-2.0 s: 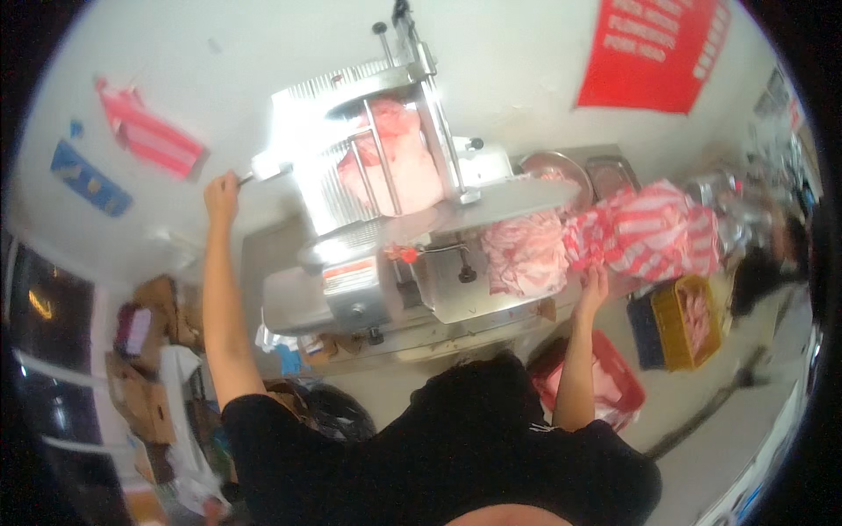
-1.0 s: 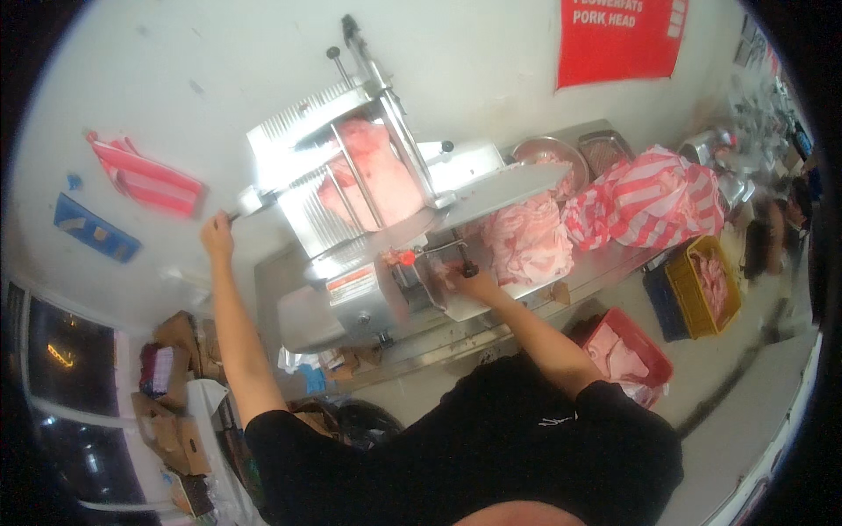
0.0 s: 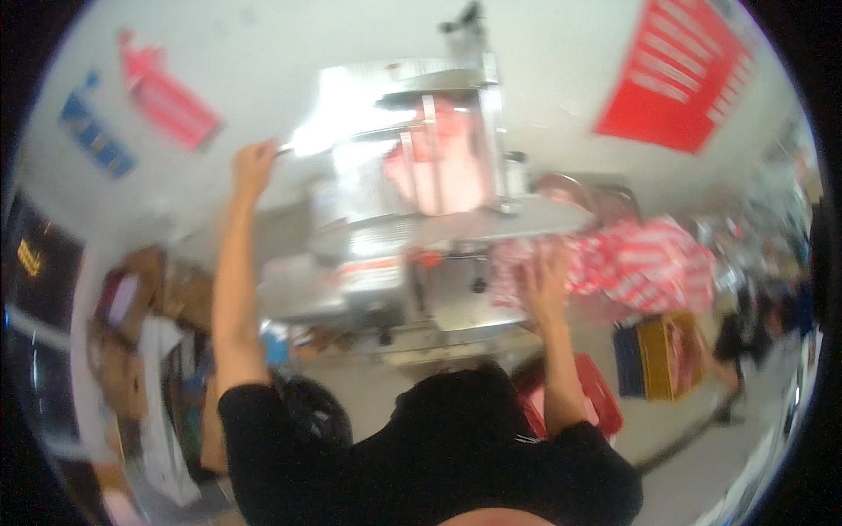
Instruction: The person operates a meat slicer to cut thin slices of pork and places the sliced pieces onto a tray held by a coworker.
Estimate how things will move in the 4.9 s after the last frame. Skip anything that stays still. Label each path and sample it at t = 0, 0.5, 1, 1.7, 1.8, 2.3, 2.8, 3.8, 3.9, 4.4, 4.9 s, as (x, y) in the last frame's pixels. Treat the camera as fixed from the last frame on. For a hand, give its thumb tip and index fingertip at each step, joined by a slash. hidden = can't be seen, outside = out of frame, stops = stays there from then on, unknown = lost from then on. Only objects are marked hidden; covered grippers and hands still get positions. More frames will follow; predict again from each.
ribbed metal slicer carriage: (392, 142) (380, 138) (368, 91) (280, 135) (306, 127) (361, 116) (286, 141) (304, 141) (291, 146) (323, 136) (334, 133)
large block of pork: (438, 160) (421, 145) (418, 120) (325, 149) (343, 150) (410, 147) (319, 166) (343, 164) (326, 170) (365, 157) (376, 157)
left hand: (274, 142)/(272, 152) (263, 134)/(260, 146) (262, 113)/(257, 120) (182, 161)/(186, 161) (197, 157)/(205, 160) (251, 137)/(252, 135) (183, 177)/(183, 181) (209, 170)/(204, 166) (198, 175)/(193, 170) (224, 159)/(221, 160) (228, 156)/(223, 145)
right hand: (532, 266)/(541, 241) (549, 266)/(572, 244) (452, 256)/(472, 237) (458, 264)/(483, 247) (449, 270)/(483, 246) (449, 282)/(473, 262) (446, 285)/(469, 266) stops

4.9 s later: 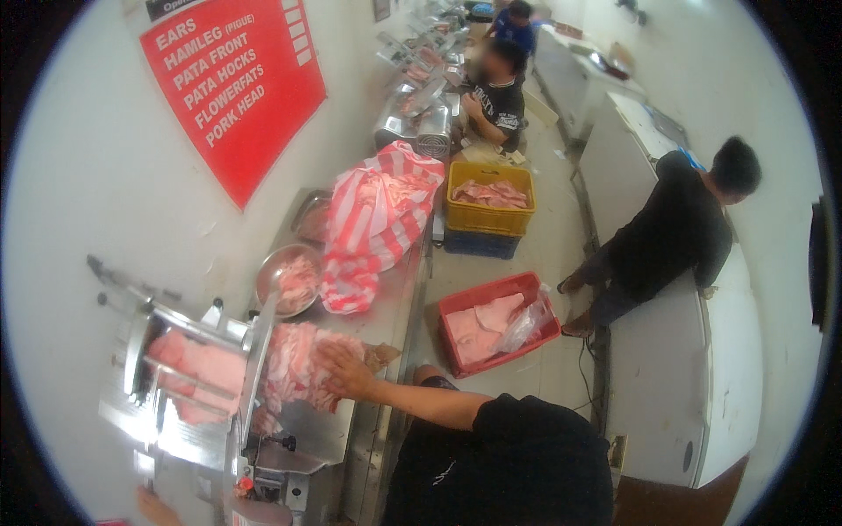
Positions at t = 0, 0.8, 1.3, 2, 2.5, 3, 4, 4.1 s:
ribbed metal slicer carriage: (164, 394) (170, 393) (165, 405) (167, 391) (168, 404) (165, 447) (165, 429) (167, 429)
large block of pork: (200, 376) (206, 366) (201, 379) (205, 370) (202, 377) (195, 429) (198, 412) (200, 415)
left hand: (145, 487)/(135, 484) (142, 479)/(157, 489) (138, 488)/(152, 494) (137, 483)/(150, 488) (138, 481)/(149, 487) outside (144, 517)/(146, 516) (144, 519)/(144, 516)
right hand: (327, 384)/(316, 356) (335, 379)/(321, 353) (310, 435)/(289, 430) (266, 427)/(258, 419) (295, 440)/(289, 427) (312, 435)/(304, 426) (330, 363)/(331, 331) (332, 362)/(333, 331)

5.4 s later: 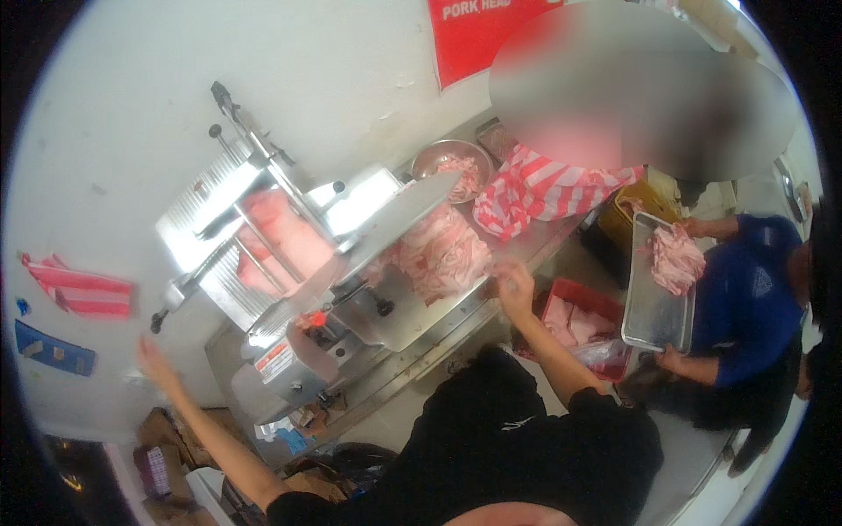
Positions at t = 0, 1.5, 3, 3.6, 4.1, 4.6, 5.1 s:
large pile of sliced pork: (442, 252) (452, 280) (539, 292) (676, 309) (673, 301) (731, 235) (731, 235)
left hand: (151, 347)/(145, 339) (439, 320)/(444, 303) (489, 309)/(503, 305) (661, 287)/(663, 296) (661, 278)/(651, 270) (584, 283)/(582, 273) (393, 380)/(389, 374)
right hand: (499, 274)/(496, 267) (431, 232)/(425, 230) (550, 258)/(532, 259) (699, 312)/(687, 303) (691, 319)/(685, 315) (658, 274)/(658, 267) (425, 249)/(415, 238)

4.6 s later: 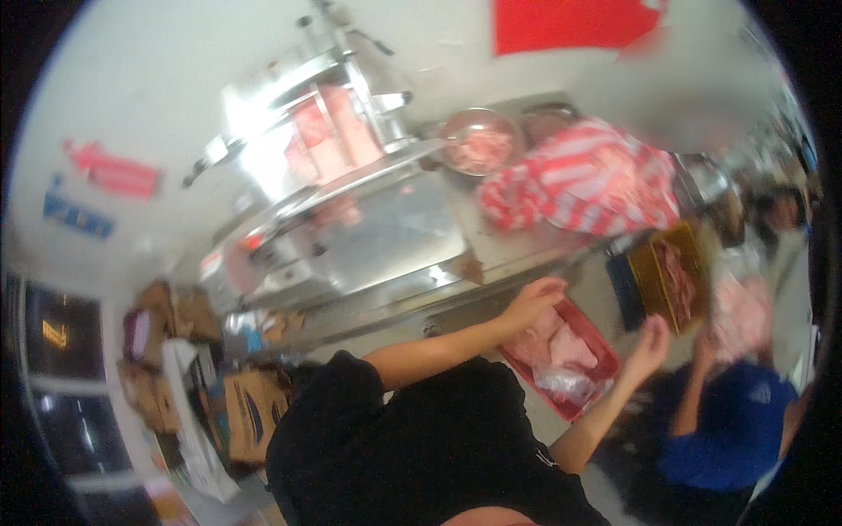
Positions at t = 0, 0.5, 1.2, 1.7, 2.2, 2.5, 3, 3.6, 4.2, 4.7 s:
ribbed metal slicer carriage: (292, 131) (292, 131) (292, 131) (292, 131) (292, 131) (292, 131) (292, 131) (287, 98) (237, 148) (297, 116)
large block of pork: (331, 137) (331, 137) (331, 137) (331, 137) (331, 137) (331, 137) (331, 137) (324, 111) (265, 166) (334, 127)
small pork scrap: hidden hidden hidden hidden (389, 220) (406, 226) (394, 231) (404, 230) (415, 227) hidden
left hand: (557, 295)/(562, 284) (336, 313)/(337, 306) (341, 208)/(344, 205) (339, 208)/(340, 202) (389, 221)/(393, 211) (389, 266)/(366, 224) (108, 247)/(117, 242) (208, 115)/(239, 112) (162, 171)/(173, 185) (222, 122)/(234, 136)
right hand: (646, 324)/(650, 316) (417, 201)/(411, 187) (477, 165)/(474, 150) (429, 236)/(421, 227) (400, 244)/(395, 228) (414, 234)/(410, 229) (408, 239)/(401, 230) (414, 237)/(413, 231) (409, 230)/(413, 223) (356, 217)/(355, 206)

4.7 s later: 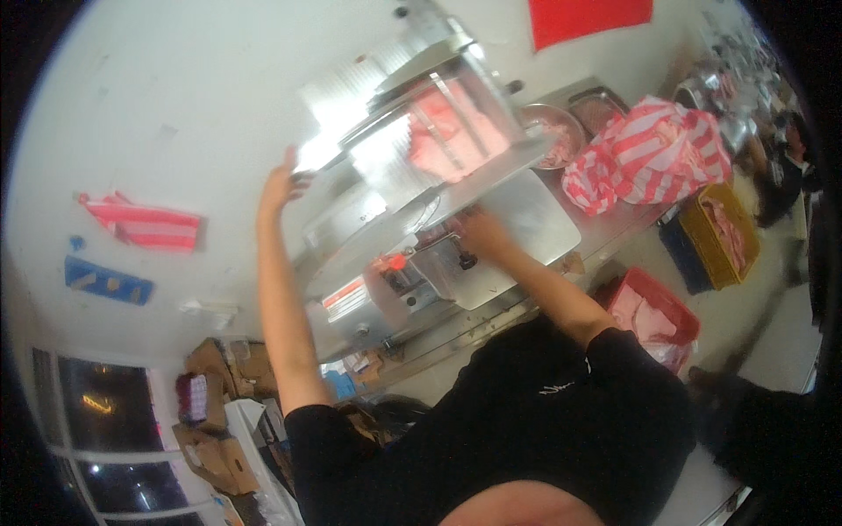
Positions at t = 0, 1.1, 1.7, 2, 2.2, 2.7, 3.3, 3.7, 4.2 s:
ribbed metal slicer carriage: (401, 125) (355, 157) (360, 155) (322, 180) (320, 182) (413, 122) (317, 182) (381, 142) (361, 156)
large block of pork: (455, 131) (400, 163) (408, 159) (365, 188) (366, 189) (465, 128) (365, 187) (434, 147) (410, 159)
thin pork slice: hidden (533, 216) (519, 229) (512, 236) stops
left hand: (291, 148)/(301, 164) (255, 193)/(265, 206) (262, 189)/(274, 203) (230, 227)/(241, 231) (232, 224)/(242, 228) (313, 142)/(322, 157) (225, 228)/(235, 228) (271, 175)/(285, 186) (263, 185)/(277, 199)
right hand: (462, 229)/(457, 217) (533, 220)/(525, 210) (495, 265)/(482, 236) (472, 248)/(477, 236) (458, 238)/(465, 230) (512, 247)/(506, 232) (492, 224)/(486, 216) (496, 254)/(491, 230) (448, 237)/(449, 223)

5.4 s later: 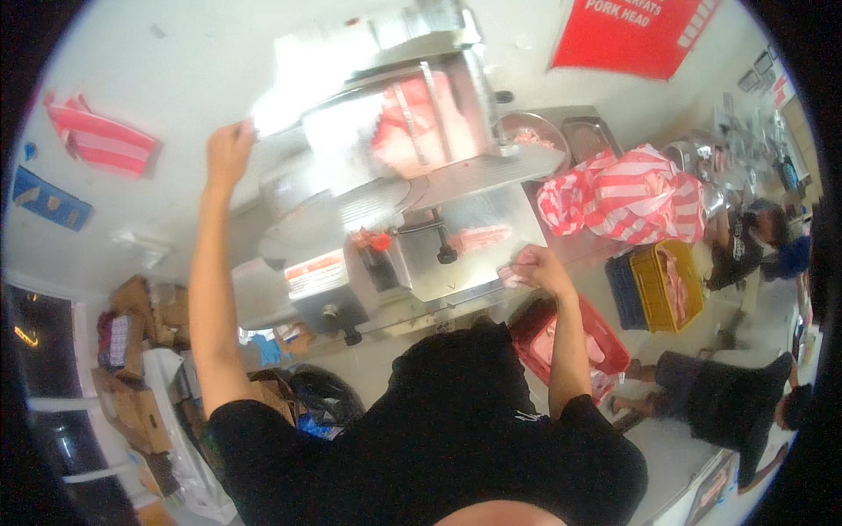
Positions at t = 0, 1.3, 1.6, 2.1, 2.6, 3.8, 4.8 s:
ribbed metal slicer carriage: (375, 105) (363, 109) (298, 131) (393, 98) (353, 111) (362, 108) (424, 87)
large block of pork: (422, 126) (414, 126) (345, 148) (448, 117) (403, 133) (416, 128) (477, 111)
thin pork slice: hidden (408, 242) (473, 227) (475, 236) (496, 232) stops
left hand: (252, 122)/(250, 133) (242, 126)/(237, 131) (184, 164)/(185, 172) (276, 107)/(268, 120) (225, 134)/(225, 143) (240, 125)/(241, 139) (310, 87)/(303, 112)
right hand: (518, 264)/(520, 260) (422, 240)/(416, 229) (481, 225)/(477, 217) (507, 229)/(506, 221) (452, 235)/(447, 217) (419, 228)/(426, 213) (431, 204)/(440, 195)

